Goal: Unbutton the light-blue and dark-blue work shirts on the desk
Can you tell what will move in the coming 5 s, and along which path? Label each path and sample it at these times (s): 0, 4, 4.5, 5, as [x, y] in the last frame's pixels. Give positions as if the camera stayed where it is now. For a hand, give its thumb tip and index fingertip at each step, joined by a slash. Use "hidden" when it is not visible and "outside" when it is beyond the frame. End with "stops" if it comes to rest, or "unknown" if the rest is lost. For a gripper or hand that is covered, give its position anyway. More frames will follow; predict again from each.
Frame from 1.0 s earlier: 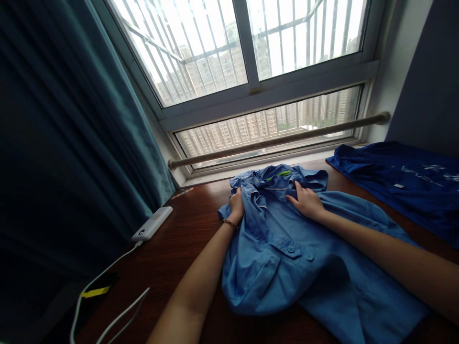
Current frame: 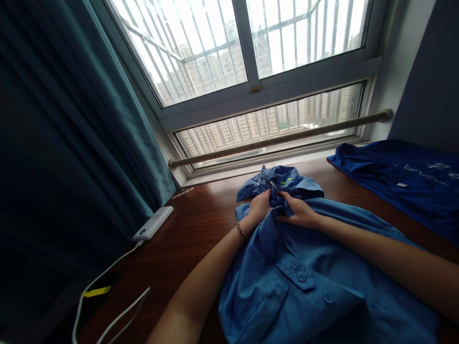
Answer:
light-blue work shirt: [308, 266] [187, 213] stops
dark-blue work shirt with neon stripes: [412, 182] [412, 182] [412, 182] [451, 194]
left hand: [275, 201]/[274, 193] [241, 204]/[234, 193] [250, 210]/[251, 200] [249, 212]/[254, 208]

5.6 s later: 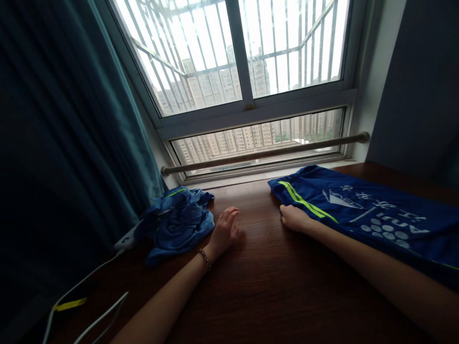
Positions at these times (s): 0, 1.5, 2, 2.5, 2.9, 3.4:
dark-blue work shirt with neon stripes: [369, 218] [291, 251] [290, 288] outside [279, 300] [275, 279]
left hand: [236, 224]/[241, 214] [219, 214]/[221, 219] unknown
right hand: [284, 218]/[283, 215] [368, 257]/[348, 250] unknown

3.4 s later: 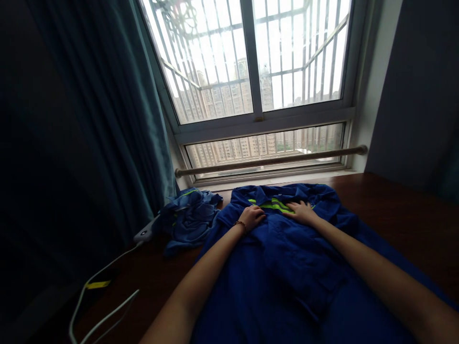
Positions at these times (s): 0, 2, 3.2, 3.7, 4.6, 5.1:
dark-blue work shirt with neon stripes: [287, 258] [286, 258] [286, 260] [284, 259] [283, 270] [283, 268]
left hand: [265, 216]/[265, 216] [207, 191]/[190, 188] [276, 207]/[277, 206] [282, 210]/[280, 203] [279, 210]/[275, 211] [273, 208]/[270, 209]
right hand: [284, 214]/[286, 205] [373, 180]/[398, 170] [287, 222]/[284, 212] [284, 210]/[287, 206] [287, 204]/[286, 198] [274, 215]/[273, 214]

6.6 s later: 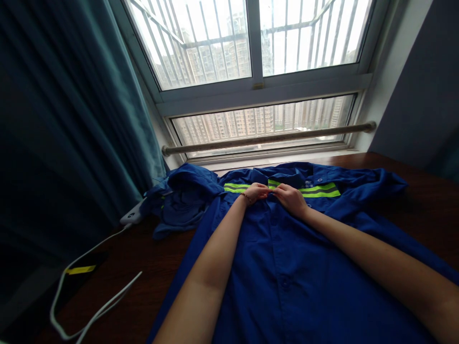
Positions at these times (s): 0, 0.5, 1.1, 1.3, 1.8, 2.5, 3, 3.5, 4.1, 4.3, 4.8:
dark-blue work shirt with neon stripes: [283, 250] [282, 251] [282, 250] [283, 250] [283, 249] [289, 240] [290, 235] [290, 237] [292, 241] stops
left hand: [275, 190]/[270, 192] [275, 192]/[269, 193] [274, 191]/[271, 194] [275, 191]/[272, 194] [276, 197]/[278, 189] [277, 188]/[280, 188] [288, 197]/[284, 200] [279, 193]/[273, 196] stops
right hand: [275, 194]/[273, 194] [275, 194]/[273, 196] [275, 194]/[278, 196] [276, 195]/[278, 194] [282, 189]/[278, 187] [284, 176]/[283, 175] [285, 172]/[285, 171] [270, 186]/[270, 185] [281, 201]/[276, 199] stops

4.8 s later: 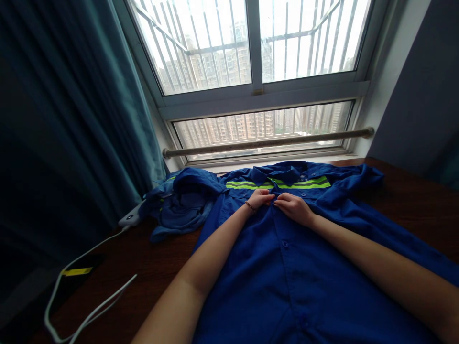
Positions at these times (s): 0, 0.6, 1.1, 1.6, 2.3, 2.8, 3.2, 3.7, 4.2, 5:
dark-blue work shirt with neon stripes: [288, 247] [289, 246] [289, 246] [289, 246] [289, 246] [289, 246] [288, 246] [289, 245] [289, 245] [296, 237]
left hand: [276, 197]/[271, 199] [277, 199]/[272, 202] [279, 199]/[278, 200] [279, 199]/[280, 203] [278, 209]/[276, 208] [272, 208]/[276, 203] [275, 205]/[276, 204] [275, 207]/[272, 208] [293, 215]/[282, 219] [286, 198]/[279, 202]
right hand: [278, 205]/[275, 206] [279, 204]/[280, 206] [281, 203]/[283, 205] [281, 202]/[280, 201] [281, 204]/[274, 203] [281, 203]/[280, 205] [280, 204]/[282, 206] [282, 198]/[281, 198] [283, 196]/[284, 200] [278, 186]/[282, 190]

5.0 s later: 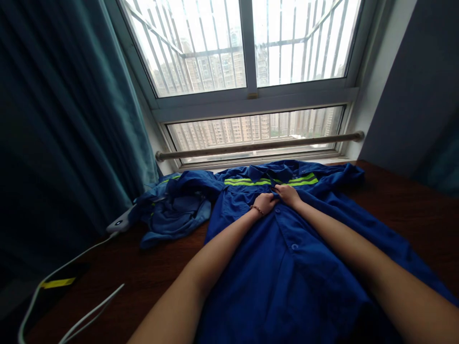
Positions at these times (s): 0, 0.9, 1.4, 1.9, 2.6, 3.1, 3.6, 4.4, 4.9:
right hand: [273, 189]/[277, 193] [275, 195]/[272, 193] [281, 210]/[277, 210] [282, 209]/[281, 212] [284, 212]/[286, 216] [284, 212]/[287, 212] [282, 215]/[277, 214] [284, 212]/[280, 212] [301, 194]/[297, 195]

